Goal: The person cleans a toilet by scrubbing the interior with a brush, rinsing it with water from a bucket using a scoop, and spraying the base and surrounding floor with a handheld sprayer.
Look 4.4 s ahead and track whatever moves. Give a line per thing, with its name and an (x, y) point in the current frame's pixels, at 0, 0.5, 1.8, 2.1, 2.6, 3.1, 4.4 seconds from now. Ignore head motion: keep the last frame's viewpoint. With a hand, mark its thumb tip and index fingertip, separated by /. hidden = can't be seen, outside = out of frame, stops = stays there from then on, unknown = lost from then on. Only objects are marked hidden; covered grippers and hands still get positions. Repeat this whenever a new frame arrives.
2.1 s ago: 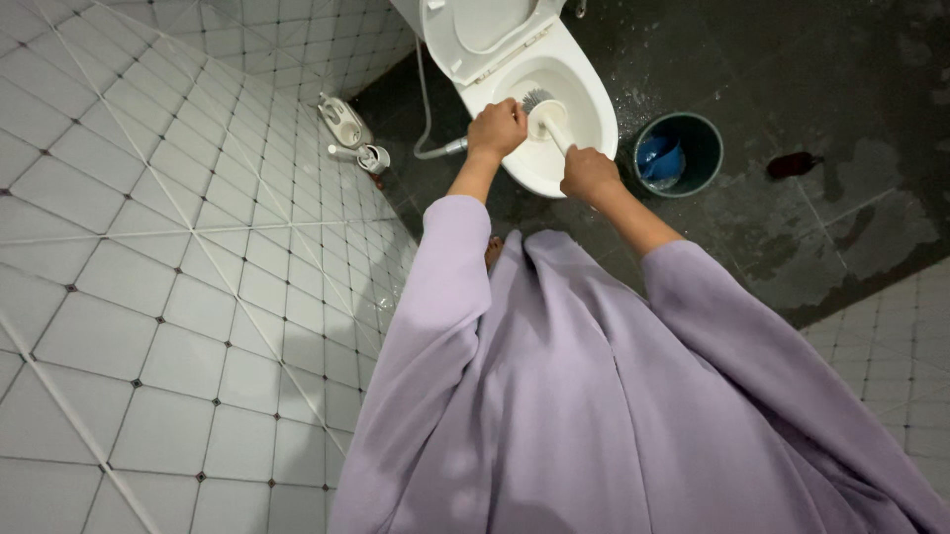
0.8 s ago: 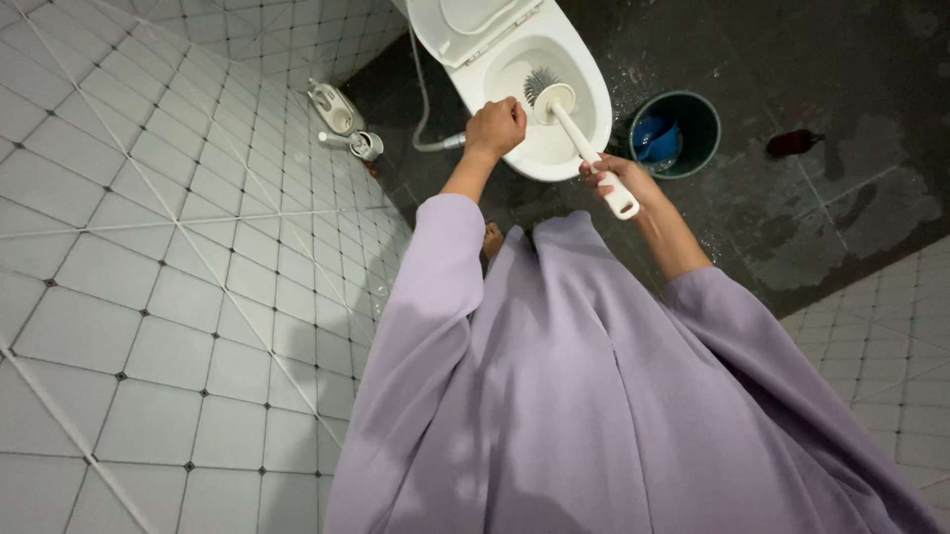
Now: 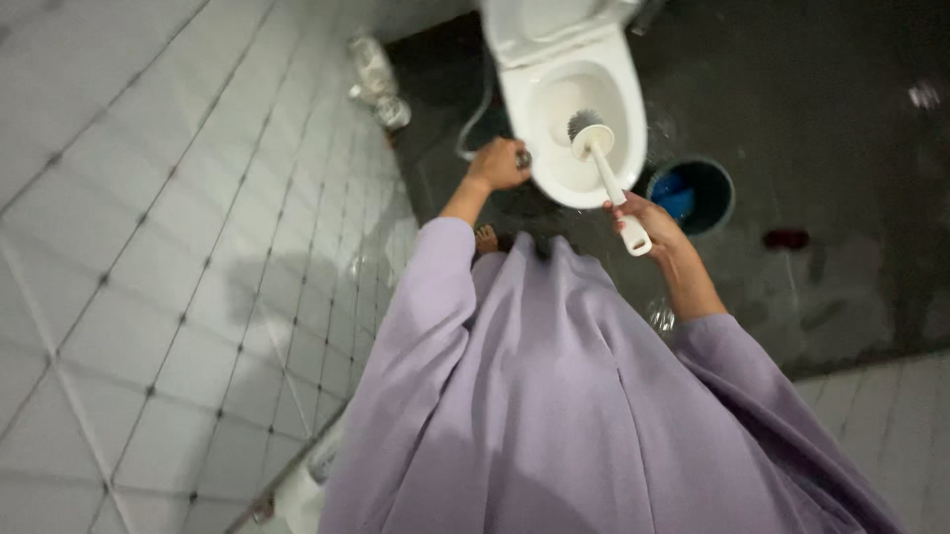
white toilet brush: (607, 175) (492, 62) (282, 144) (392, 120) stops
chrome handheld sprayer with hose: (518, 159) (479, 145) (374, 203) (365, 203) (552, 165) (726, 158) (727, 194)
left hand: (528, 169)/(525, 157) (490, 147)/(478, 143) (387, 208)/(378, 202) (371, 199)/(363, 193) (585, 153)/(555, 137) (704, 169)/(676, 173) (709, 189)/(686, 196)
right hand: (617, 213)/(605, 196) (507, 84)/(500, 90) (271, 133)/(276, 141) (327, 133)/(327, 143) (515, 203)/(520, 185) (737, 164)/(713, 156) (746, 197)/(709, 188)

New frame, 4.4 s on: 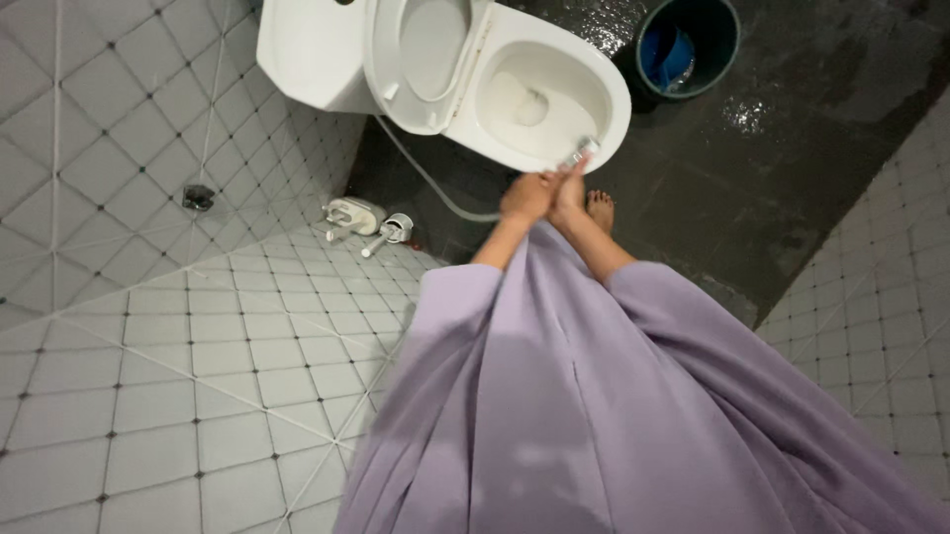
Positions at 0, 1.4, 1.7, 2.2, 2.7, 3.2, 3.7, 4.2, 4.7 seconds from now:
chrome handheld sprayer with hose: (576, 159) (602, 153) (617, 120) (483, 105) (460, 63) (426, 53) (413, 87) (499, 90) (614, 123)
left hand: (555, 173)/(548, 183) (590, 170)/(572, 178) (595, 146)/(583, 149) (475, 144)/(475, 147) (462, 113)/(462, 117) (438, 100)/(435, 107) (431, 132)/(427, 131) (501, 135)/(494, 133) (599, 150)/(586, 158)
right hand: (593, 149)/(559, 164) (624, 149)/(584, 157) (635, 122)/(595, 134) (495, 104)/(478, 130) (476, 58)/(462, 95) (441, 54)/(437, 96) (419, 84)/(419, 111) (512, 84)/(495, 115) (634, 118)/(597, 139)

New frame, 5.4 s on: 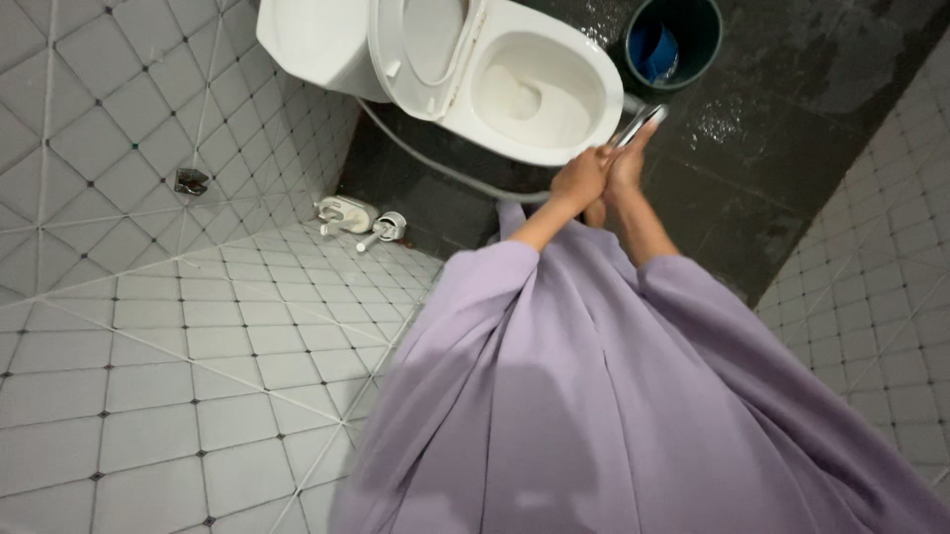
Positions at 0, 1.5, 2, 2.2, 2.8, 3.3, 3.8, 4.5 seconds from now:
chrome handheld sprayer with hose: (635, 126) (609, 139) (544, 136) (531, 132) (472, 116) (478, 132) (412, 140) (105, 231)
left hand: (611, 154)/(601, 159) (596, 165)/(582, 168) (528, 94)/(537, 89) (529, 78)/(533, 71) (463, 88)/(480, 116) (489, 117)/(489, 154) (427, 139)/(423, 129) (115, 227)/(96, 212)
right hand: (653, 127)/(612, 145) (631, 135)/(591, 152) (559, 138)/(539, 166) (540, 140)/(526, 160) (502, 111)/(482, 133) (501, 75)/(493, 91) (506, 80)/(504, 84) (572, 161)/(574, 168)

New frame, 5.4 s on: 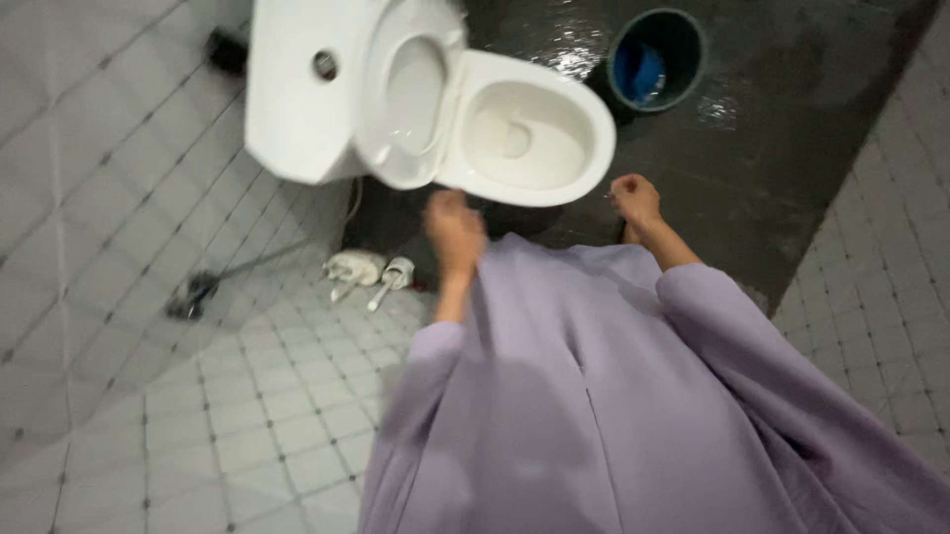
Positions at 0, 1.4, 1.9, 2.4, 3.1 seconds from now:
dark green bucket: (656, 61) (634, 62) (641, 55) outside outside
blue plastic water scoop: (638, 73) (626, 65) (671, 48) outside outside
left hand: (472, 215)/(462, 198) (613, 101)/(605, 102) (619, 86)/(611, 86) (599, 20)/(588, 12) outside
right hand: (615, 183)/(613, 184) (628, 94)/(635, 85) (694, 115)/(702, 98) (724, 24)/(737, 14) outside

